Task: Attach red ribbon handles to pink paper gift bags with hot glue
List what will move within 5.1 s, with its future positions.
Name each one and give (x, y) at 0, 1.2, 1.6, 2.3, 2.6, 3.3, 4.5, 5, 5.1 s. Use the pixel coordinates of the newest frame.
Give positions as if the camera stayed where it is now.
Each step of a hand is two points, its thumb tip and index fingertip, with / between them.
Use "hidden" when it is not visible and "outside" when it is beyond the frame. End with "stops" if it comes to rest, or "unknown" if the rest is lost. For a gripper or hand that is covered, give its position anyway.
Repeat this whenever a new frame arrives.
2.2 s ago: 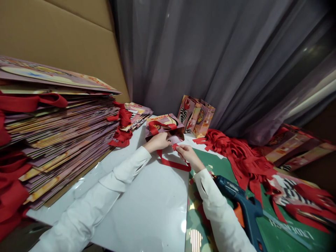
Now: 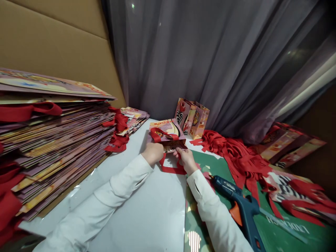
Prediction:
pink butterfly paper gift bag: (167, 134) (161, 138) (163, 139) (163, 139) (163, 139) (163, 139) (165, 142) stops
red ribbon handle: (171, 169) (174, 173) (175, 166) (170, 176) (170, 168) (167, 166) (173, 187) stops
blue hot glue gun: (239, 201) (239, 201) (239, 201) (239, 201) (239, 201) (239, 201) hidden (200, 175) (195, 170)
left hand: (165, 153)/(164, 153) (153, 170)/(165, 163) (150, 171)/(164, 163) (149, 169)/(164, 162) (149, 168)/(163, 162) (148, 169)/(164, 162) (149, 171)/(165, 165) stops
right hand: (175, 146)/(174, 153) (177, 143)/(174, 140) (171, 169)/(171, 167) (167, 173)/(165, 170) (169, 173)/(162, 166) (165, 172)/(163, 168) unknown

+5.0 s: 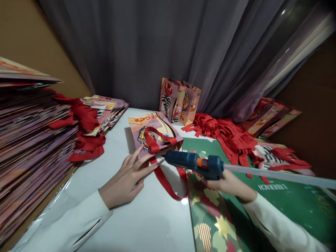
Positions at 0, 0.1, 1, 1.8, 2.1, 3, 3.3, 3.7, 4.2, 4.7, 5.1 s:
blue hot glue gun: (198, 164) (193, 160) (172, 156) (174, 156) (177, 154) (189, 151) (188, 150) (183, 153) (191, 156) (198, 156) (179, 155)
left hand: (139, 176)/(159, 166) (139, 177)/(159, 167) (137, 181)/(158, 168) (137, 180)/(159, 166) (137, 181)/(159, 167) (138, 184)/(158, 171) (140, 187)/(157, 172) (141, 187)/(158, 171) (139, 188)/(156, 175) (137, 187)/(157, 173) (137, 186)/(158, 172)
right hand: (205, 185)/(201, 178) (202, 178)/(197, 171) (184, 168)/(175, 159) (186, 166)/(178, 159) (189, 165)/(185, 161) (200, 160)/(196, 156) (201, 159)/(196, 158) (196, 157)/(193, 158) (202, 166)/(202, 165) (203, 170)/(200, 160) (188, 168)/(185, 161)

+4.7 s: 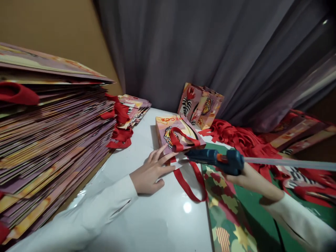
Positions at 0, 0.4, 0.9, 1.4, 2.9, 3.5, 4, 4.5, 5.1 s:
blue hot glue gun: (218, 160) (199, 155) (199, 154) (199, 154) (209, 153) (207, 155) (205, 156) (218, 158) (201, 156)
right hand: (223, 174)/(219, 164) (207, 169)/(204, 162) unknown

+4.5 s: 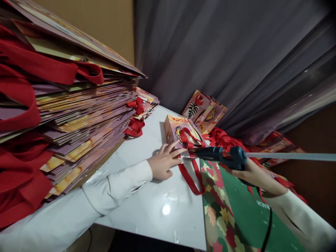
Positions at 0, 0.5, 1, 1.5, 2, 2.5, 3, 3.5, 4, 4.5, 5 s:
blue hot glue gun: (222, 156) (206, 154) (226, 159) (236, 162) (244, 164) (234, 161) (213, 156) (262, 157) (250, 169) (239, 180) (239, 180)
right hand: (226, 169)/(225, 162) (214, 167)/(211, 160) (226, 171)/(226, 163) unknown

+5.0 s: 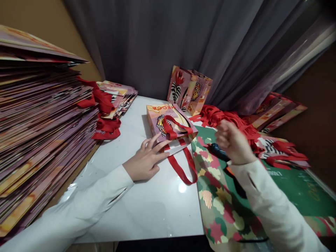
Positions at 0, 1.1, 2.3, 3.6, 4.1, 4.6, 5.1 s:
red ribbon handle: (183, 169) (183, 169) (183, 169) (183, 169) (183, 169) (183, 169) (174, 155)
left hand: (155, 164)/(171, 155) (163, 147)/(163, 148) (169, 160)/(169, 151) (169, 150)/(167, 147) (165, 150)/(162, 149) (158, 148)/(159, 148) (156, 133)/(153, 139)
right hand: (219, 123)/(225, 133) (189, 154)/(184, 155) (192, 153)/(183, 149) (174, 145)/(170, 143) (180, 144)/(176, 143) (184, 143)/(181, 144) (184, 132)/(183, 134)

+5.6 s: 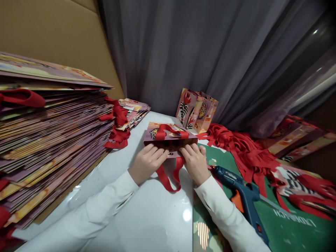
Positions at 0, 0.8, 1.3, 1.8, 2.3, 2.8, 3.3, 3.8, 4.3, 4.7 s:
red ribbon handle: (170, 176) (170, 177) (171, 179) (170, 179) (170, 180) (169, 188) (172, 177) (167, 171) (169, 169) (163, 176)
left hand: (164, 154)/(168, 151) (164, 156)/(169, 154) (164, 155)/(168, 153) (162, 154)/(166, 153) (161, 153)/(166, 153) (166, 156)/(166, 157) (158, 151)/(161, 152) (155, 149)/(158, 148) (153, 147)/(156, 147) (162, 155)/(167, 150)
right hand: (182, 152)/(180, 151) (186, 152)/(180, 153) (182, 152)/(177, 152) (186, 151)/(184, 153) (181, 154)/(177, 153) (177, 157)/(175, 159) (187, 152)/(180, 151) (191, 149)/(182, 147) (193, 147)/(184, 145) (177, 155)/(170, 151)

